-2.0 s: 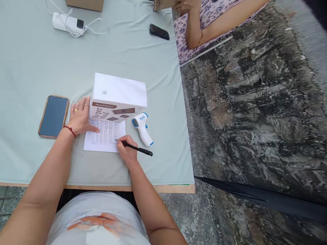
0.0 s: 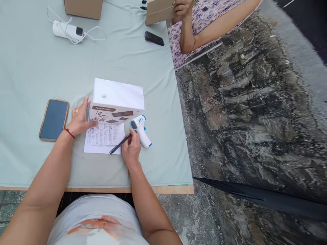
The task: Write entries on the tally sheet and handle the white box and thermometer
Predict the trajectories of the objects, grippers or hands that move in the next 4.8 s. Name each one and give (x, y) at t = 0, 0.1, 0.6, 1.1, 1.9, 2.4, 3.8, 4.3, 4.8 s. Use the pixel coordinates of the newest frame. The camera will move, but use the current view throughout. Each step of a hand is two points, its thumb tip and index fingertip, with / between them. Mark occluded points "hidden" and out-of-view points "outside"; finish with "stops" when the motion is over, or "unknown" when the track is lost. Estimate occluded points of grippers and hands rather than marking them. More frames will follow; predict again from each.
white Super Meal box: (117, 102) (117, 102) (112, 93) (107, 93) (108, 93) (111, 93) (114, 100) stops
white and blue infrared thermometer: (141, 130) (141, 130) (138, 126) (131, 106) (121, 98) (128, 110) (146, 146) (144, 144) (138, 135)
black pen: (120, 144) (116, 137) (107, 126) stops
left hand: (99, 123)/(92, 101) (98, 122)/(93, 101) (97, 111)/(94, 102) (93, 109)/(93, 105) (94, 110)/(95, 104) (93, 112)/(88, 96) unknown
right hand: (127, 137)/(128, 128) (125, 136)/(126, 128) (135, 133)/(142, 130) (127, 114)/(122, 117) (118, 100)/(117, 110) (123, 115)/(122, 117) (141, 151)/(136, 152) (140, 148)/(136, 150) (132, 140)/(134, 137)

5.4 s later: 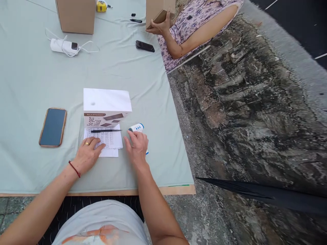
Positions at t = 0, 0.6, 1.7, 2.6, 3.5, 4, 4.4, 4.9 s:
black pen: (106, 131) (141, 146) (130, 151) (131, 151) (134, 151) (134, 156) (106, 146) (104, 145)
left hand: (97, 149)/(104, 146) (101, 148)/(103, 146) (108, 146)/(107, 141) (108, 145)/(107, 141) (108, 146)/(107, 141) (107, 144)/(106, 142) (89, 125)/(76, 111) (90, 120)/(86, 113)
right hand: (125, 137)/(126, 131) (121, 143)/(121, 144) (115, 148)/(117, 150) (116, 148)/(118, 150) (118, 147)/(120, 150) (122, 144)/(121, 145) (118, 146)/(115, 139) (131, 135)/(135, 136)

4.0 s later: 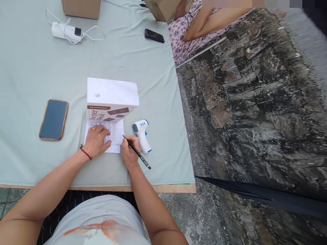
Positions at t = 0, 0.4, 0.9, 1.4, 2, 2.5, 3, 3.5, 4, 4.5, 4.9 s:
white Super Meal box: (112, 100) (112, 100) (106, 101) (106, 100) (105, 100) (104, 99) (107, 98) (110, 105) (113, 104) stops
white and blue infrared thermometer: (142, 134) (142, 134) (139, 127) (119, 103) (119, 103) (130, 117) (149, 131) (142, 131) (143, 135) stops
black pen: (137, 152) (108, 141) (106, 140) (106, 140) (106, 140) (106, 140) (106, 140) (106, 140) (112, 141) (137, 150) (133, 149)
left hand: (108, 139)/(108, 137) (91, 118)/(77, 103) (92, 113)/(88, 105) (92, 113)/(91, 108) (95, 116)/(90, 107) (94, 115)/(92, 107) (96, 117)/(90, 103) (96, 122)/(88, 102) (98, 133)/(83, 105) (101, 141)/(82, 108) (101, 141)/(84, 109)
right hand: (124, 139)/(123, 140) (120, 141)/(117, 134) (134, 130)/(137, 131) (115, 107)/(114, 114) (115, 107)/(114, 113) (122, 123)/(122, 126) (137, 136)/(134, 134) (136, 136)/(141, 130) (123, 142)/(120, 143) (118, 144)/(118, 144) (117, 144)/(116, 146)

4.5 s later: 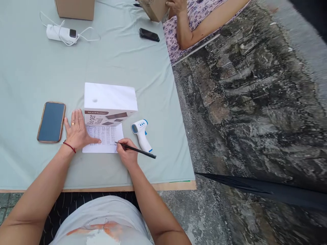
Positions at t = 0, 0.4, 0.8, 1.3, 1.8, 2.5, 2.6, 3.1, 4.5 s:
white Super Meal box: (109, 105) (109, 105) (109, 105) (109, 105) (109, 105) (109, 105) (109, 105) (111, 106) (98, 97)
white and blue infrared thermometer: (142, 134) (142, 134) (142, 134) (142, 134) (142, 134) (142, 134) (142, 134) (142, 134) (114, 102)
black pen: (136, 150) (132, 149) (132, 150) (132, 150) (133, 150) (135, 150) (134, 150) (133, 153) (111, 132)
right hand: (118, 144)/(117, 144) (117, 145)/(116, 146) (117, 145)/(116, 147) (117, 145)/(117, 147) (118, 145)/(118, 147) (119, 145)/(118, 146) (119, 144)/(119, 146) (129, 140)/(127, 137) (107, 106)/(105, 110)

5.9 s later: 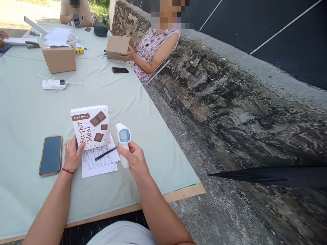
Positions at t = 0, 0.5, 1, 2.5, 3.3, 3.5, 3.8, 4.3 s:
white Super Meal box: (91, 127) (100, 131) (104, 132) (107, 130) stops
white and blue infrared thermometer: (123, 141) (131, 141) (132, 147) stops
black pen: (107, 152) (107, 152) (102, 160) (117, 168) (119, 168) (121, 167) stops
left hand: (84, 142)/(81, 136) (89, 148)/(81, 134) (94, 153)/(84, 137) unknown
right hand: (117, 147)/(116, 143) (130, 146)/(133, 140) (121, 156)/(119, 158) (117, 167)/(117, 169) stops

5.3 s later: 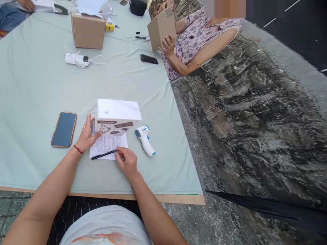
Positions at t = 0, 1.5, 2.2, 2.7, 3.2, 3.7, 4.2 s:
white Super Meal box: (117, 118) (113, 113) (108, 115) (107, 114) (107, 115) (107, 114) (90, 102)
white and blue infrared thermometer: (145, 139) (143, 136) (127, 118) (121, 117) (121, 118) (136, 127) (141, 135)
left hand: (102, 132)/(90, 113) (98, 125)/(88, 113) (97, 123)/(93, 115) (95, 124)/(92, 115) (96, 124)/(92, 115) (98, 126)/(88, 113) (89, 120)/(75, 111)
right hand: (118, 151)/(116, 149) (135, 143)/(143, 138) (123, 125)/(118, 129) (120, 120)/(112, 123) (120, 120)/(112, 124) (133, 130)/(128, 131) (137, 140)/(142, 137)

